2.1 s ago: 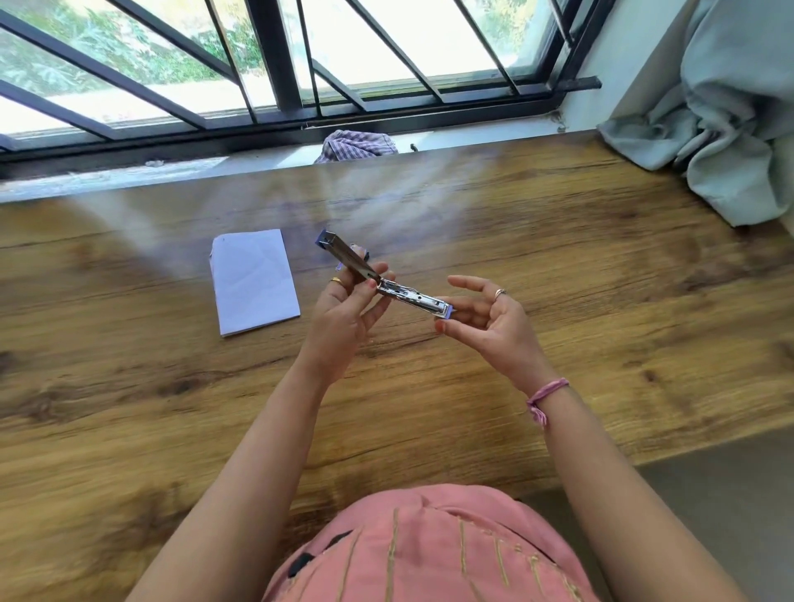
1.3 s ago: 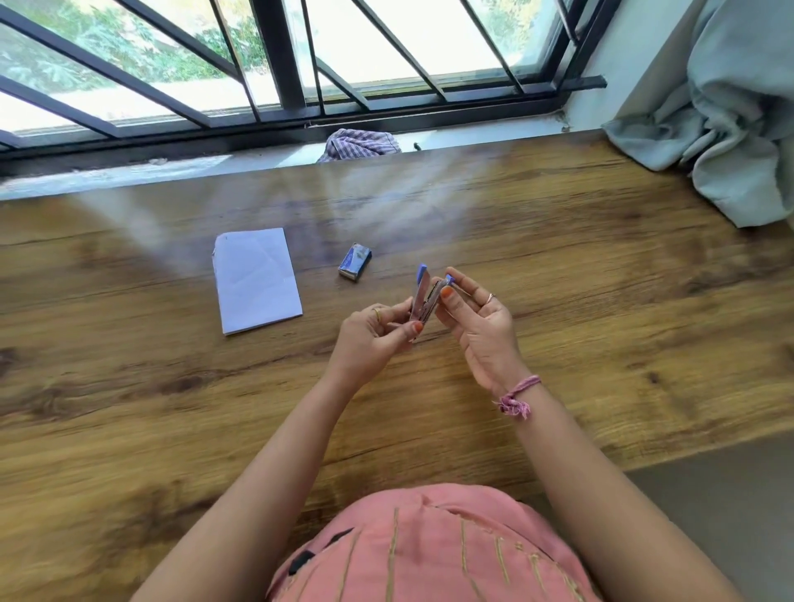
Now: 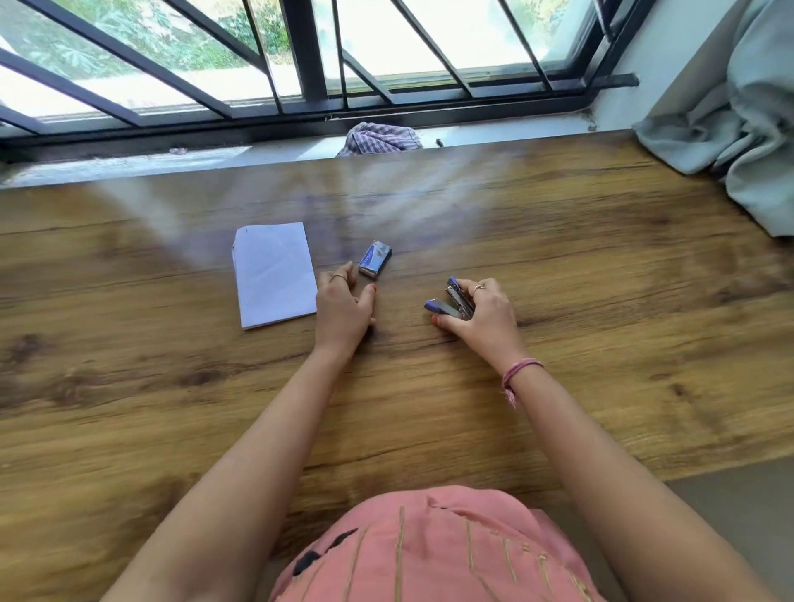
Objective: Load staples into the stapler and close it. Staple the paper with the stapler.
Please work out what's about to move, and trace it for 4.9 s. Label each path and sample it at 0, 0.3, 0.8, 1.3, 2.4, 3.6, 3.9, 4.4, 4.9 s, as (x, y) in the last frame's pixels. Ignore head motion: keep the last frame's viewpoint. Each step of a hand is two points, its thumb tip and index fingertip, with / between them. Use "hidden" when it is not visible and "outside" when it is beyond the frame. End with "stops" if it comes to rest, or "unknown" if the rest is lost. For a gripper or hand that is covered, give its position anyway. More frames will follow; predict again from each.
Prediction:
small metal stapler with blue tips: (454, 303) (455, 291) (447, 318) (447, 318) (451, 314) (443, 348) (468, 354) (476, 354) (475, 356)
folded white paper: (274, 274) (274, 274) (274, 274) (274, 274) (293, 279) (394, 281) (413, 298) (417, 322) (418, 314)
small blue staple box: (375, 259) (375, 259) (370, 257) (368, 221) stops
left hand: (370, 285)/(352, 266) (366, 282)/(348, 260) (370, 282)/(353, 262) (368, 253)/(345, 219) (317, 293)/(250, 289) (376, 311)/(359, 294) (397, 324)/(380, 303) (400, 341)/(384, 309) (293, 332)/(367, 295)
right hand: (433, 318)/(455, 280) (420, 308)/(450, 267) (385, 249)/(383, 244) (390, 236)/(381, 219) (436, 325)/(446, 288) (451, 373)/(440, 346) (468, 357)/(453, 332) (476, 351)/(460, 330) (471, 343)/(452, 336)

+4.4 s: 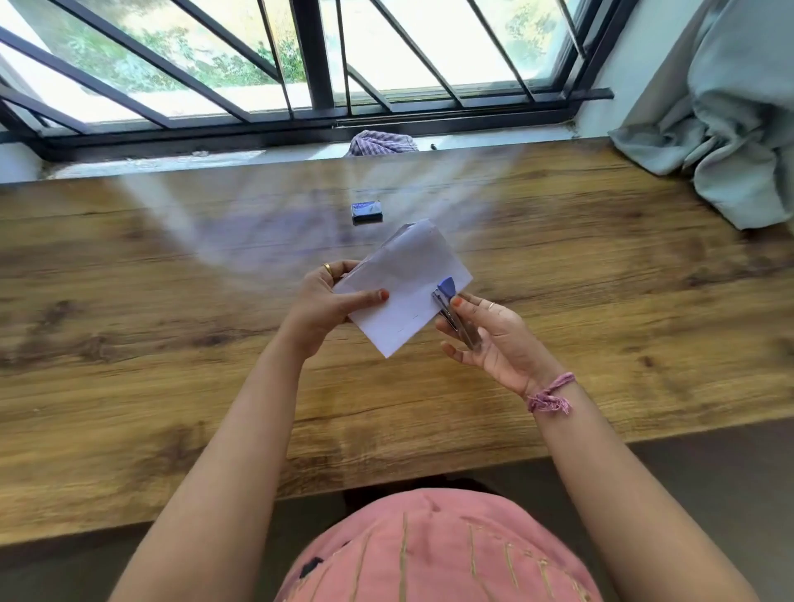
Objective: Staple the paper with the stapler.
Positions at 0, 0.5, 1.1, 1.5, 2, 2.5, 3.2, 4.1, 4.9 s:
small metal stapler with blue tips: (455, 314) (455, 316) (448, 304) (444, 300) (441, 312) (432, 302) (450, 304) (458, 305) (458, 305)
folded white paper: (403, 285) (404, 277) (395, 267) (392, 265) (393, 264) (393, 258) (386, 261) (397, 267) (396, 285)
left hand: (388, 299)/(375, 273) (293, 277)/(361, 265) (425, 274)/(447, 284) (420, 275)/(438, 280) (446, 273)/(431, 272) (423, 277)/(423, 274) (369, 273)/(368, 263) (369, 279)/(376, 267) (374, 264)/(377, 273)
right hand: (453, 305)/(442, 294) (450, 302)/(435, 298) (442, 287)/(421, 287) (442, 263)/(417, 281) (434, 273)/(430, 295) (429, 267)/(418, 288) (433, 308)/(459, 289) (415, 279)/(408, 269) (438, 284)/(404, 280)

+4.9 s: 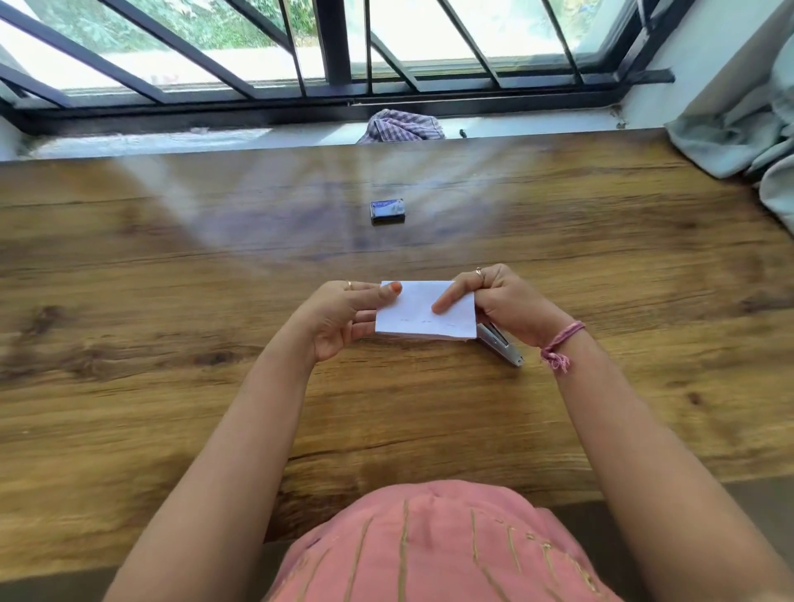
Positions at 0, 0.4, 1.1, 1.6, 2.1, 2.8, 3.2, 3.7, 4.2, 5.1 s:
small metal stapler with blue tips: (498, 343) (498, 343) (498, 343) (498, 343) (489, 335) (481, 326) (474, 352) (470, 341) (463, 347) (451, 345)
folded white paper: (424, 310) (420, 309) (425, 313) (416, 318) (415, 275) (409, 281) (423, 277) (431, 284) (437, 278) (426, 278)
left hand: (400, 287)/(402, 294) (399, 288)/(397, 287) (410, 252)/(405, 273) (416, 262)/(409, 276) (408, 265)/(373, 240) (402, 285)/(410, 252) (416, 303)/(423, 246) (428, 311)/(438, 254) (428, 309)/(445, 253) (432, 307)/(439, 261)
right hand: (470, 308)/(434, 307) (465, 306)/(436, 300) (416, 278)/(410, 282) (445, 322)/(432, 319) (437, 300)/(433, 299) (473, 345)/(484, 307) (479, 336)/(442, 345) (458, 305)/(441, 333) (448, 324)/(436, 333) (425, 318)/(422, 331)

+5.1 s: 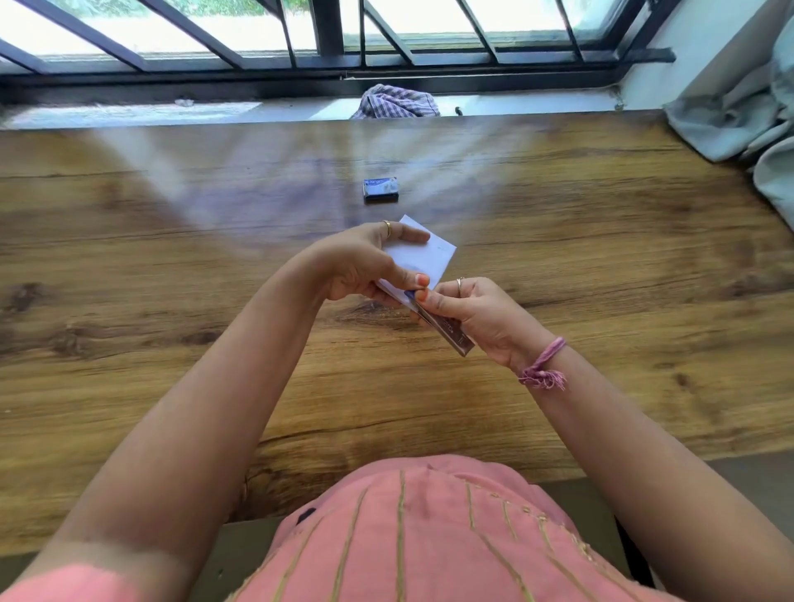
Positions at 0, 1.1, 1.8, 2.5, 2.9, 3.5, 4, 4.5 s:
small metal stapler with blue tips: (443, 324) (456, 306) (454, 305) (454, 294) (450, 293) (443, 294) (446, 290) (464, 283)
folded white paper: (419, 257) (439, 236) (441, 245) (445, 226) (439, 217) (434, 216) (432, 224) (430, 232)
left hand: (424, 286)/(432, 240) (421, 260)/(425, 246) (417, 273)/(421, 255) (419, 241)/(426, 249) (449, 254)/(447, 258) (442, 254)/(437, 250) (410, 243)/(417, 245) (404, 245)/(371, 226)
right hand: (418, 297)/(414, 310) (452, 278)/(433, 288) (449, 280)/(433, 286) (447, 265)/(432, 272) (439, 258)/(422, 271) (428, 254)/(417, 272) (435, 268)/(423, 274) (460, 253)/(439, 267)

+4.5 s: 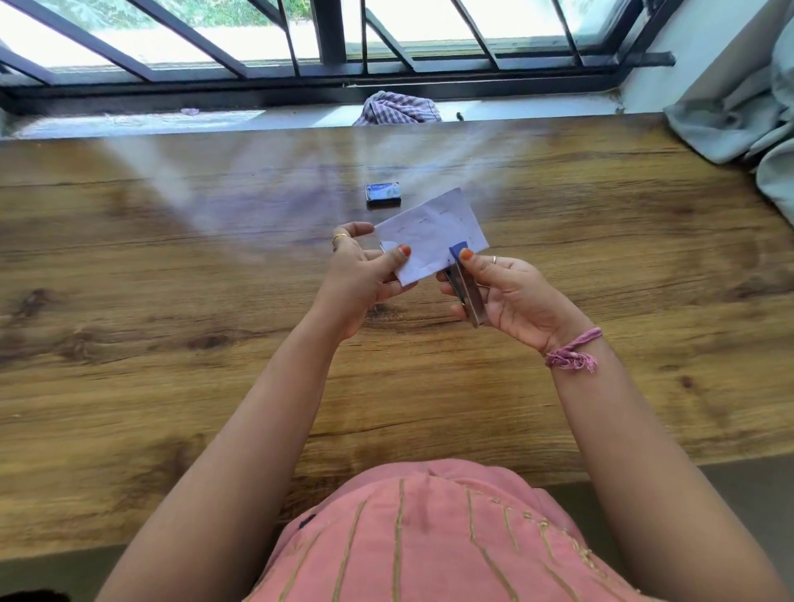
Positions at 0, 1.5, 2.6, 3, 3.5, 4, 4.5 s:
small metal stapler with blue tips: (466, 285) (451, 298) (465, 289) (447, 235) (440, 221) (441, 200) (436, 190)
folded white paper: (432, 236) (425, 229) (372, 224) (315, 211) (308, 207) stops
left hand: (406, 249)/(374, 230) (435, 252)/(433, 238) (378, 263)/(371, 230) (336, 239)/(314, 221) (324, 230)/(280, 215) (324, 230)/(281, 214) (324, 223)/(284, 208)
right hand: (462, 256)/(441, 270) (430, 259)/(424, 273) (449, 267)/(442, 266) (432, 236)/(450, 227) (421, 220)/(444, 214) (422, 198)/(445, 208) (418, 186)/(451, 195)

